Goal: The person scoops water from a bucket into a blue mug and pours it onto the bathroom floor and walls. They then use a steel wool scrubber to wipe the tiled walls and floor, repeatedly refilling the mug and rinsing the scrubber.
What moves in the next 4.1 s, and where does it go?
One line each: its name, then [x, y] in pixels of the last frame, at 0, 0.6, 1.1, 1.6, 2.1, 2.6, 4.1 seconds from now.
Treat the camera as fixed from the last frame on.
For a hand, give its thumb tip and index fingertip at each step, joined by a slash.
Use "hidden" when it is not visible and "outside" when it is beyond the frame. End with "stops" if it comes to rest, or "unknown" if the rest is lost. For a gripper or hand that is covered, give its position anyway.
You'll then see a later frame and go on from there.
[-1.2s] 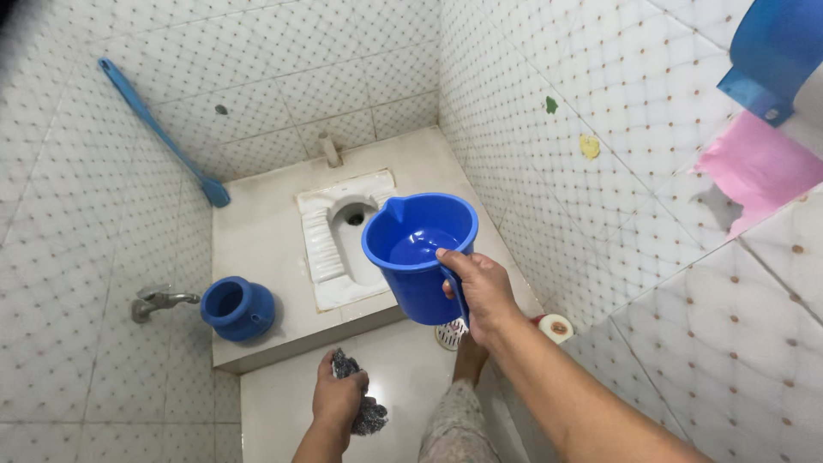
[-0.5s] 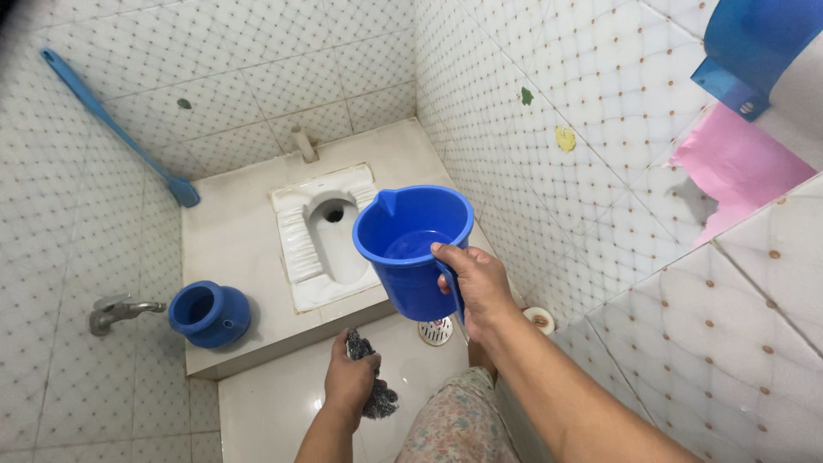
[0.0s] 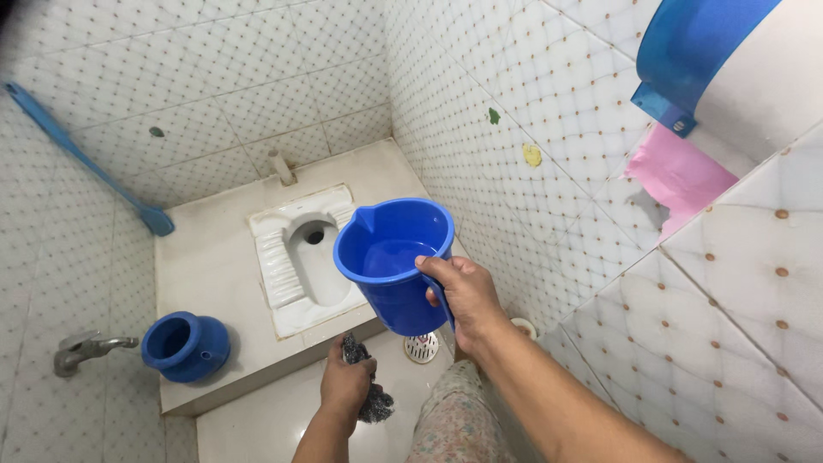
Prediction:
blue plastic mug: [396, 264] [395, 264] [389, 269] [363, 287] [354, 294] [354, 296] [434, 379]
steel wool scrubber: [368, 381] [370, 376] [361, 387] [351, 402] [344, 406] [341, 412] [260, 450]
left hand: [373, 363]/[344, 335] [376, 361]/[345, 331] [367, 370]/[338, 341] [357, 386]/[327, 358] [349, 389]/[318, 360] [346, 395]/[317, 365] [265, 436]/[234, 406]
right hand: [421, 260]/[428, 270] [422, 258]/[431, 271] [412, 266]/[424, 279] [389, 283]/[399, 295] [380, 289]/[392, 302] [382, 294]/[393, 305] [433, 343]/[432, 352]

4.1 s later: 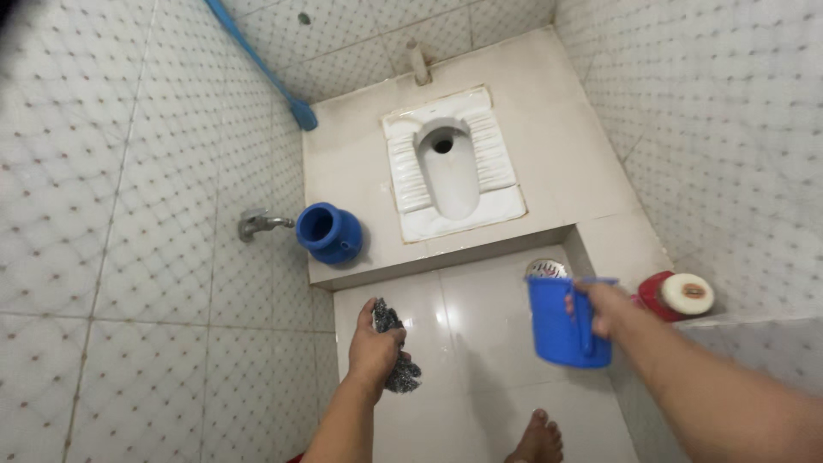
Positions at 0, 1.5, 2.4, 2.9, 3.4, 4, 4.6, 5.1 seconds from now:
blue plastic mug: [570, 320] [369, 269] outside outside outside outside outside outside
steel wool scrubber: [396, 347] outside outside outside outside outside outside outside
left hand: [402, 338]/[375, 301] outside outside outside outside outside outside outside
right hand: [577, 282]/[573, 292] [344, 245]/[364, 259] outside outside outside outside outside outside

